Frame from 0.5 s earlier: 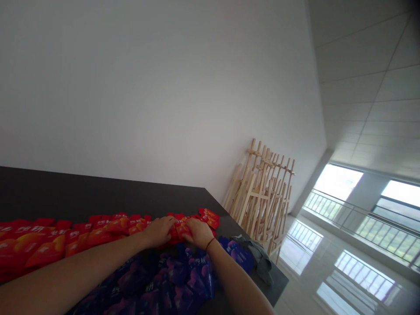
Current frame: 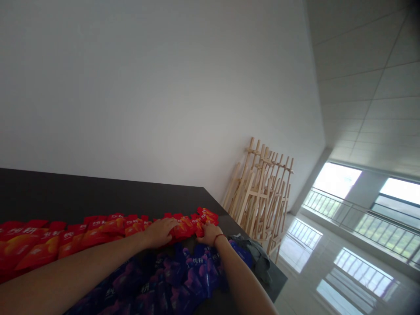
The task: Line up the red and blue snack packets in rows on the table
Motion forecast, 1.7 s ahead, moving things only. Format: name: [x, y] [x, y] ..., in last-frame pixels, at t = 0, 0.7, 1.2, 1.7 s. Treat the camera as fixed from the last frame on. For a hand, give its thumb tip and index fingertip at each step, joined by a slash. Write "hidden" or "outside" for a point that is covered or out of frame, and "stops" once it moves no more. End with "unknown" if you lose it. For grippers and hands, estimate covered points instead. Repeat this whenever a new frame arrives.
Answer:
left hand: [168, 237]/[180, 227] [165, 232]/[177, 219] [164, 234]/[176, 226] [163, 236]/[175, 227]
right hand: [197, 240]/[201, 228] [192, 221]/[191, 219] [200, 223]/[201, 222] [211, 221]/[208, 223]

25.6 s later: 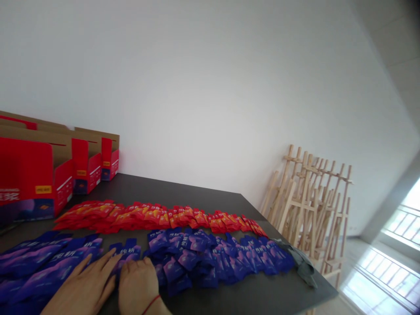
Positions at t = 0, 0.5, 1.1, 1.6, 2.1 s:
bunch of blue snack packets: [125, 257] [124, 271] [127, 269] [124, 266] [125, 273]
blue snack packet: hidden hidden [136, 264] [138, 255] [147, 250]
left hand: [112, 277]/[123, 264] [115, 288]/[128, 273] [109, 280]/[119, 254] [115, 289]/[127, 264] [115, 291]/[124, 264]

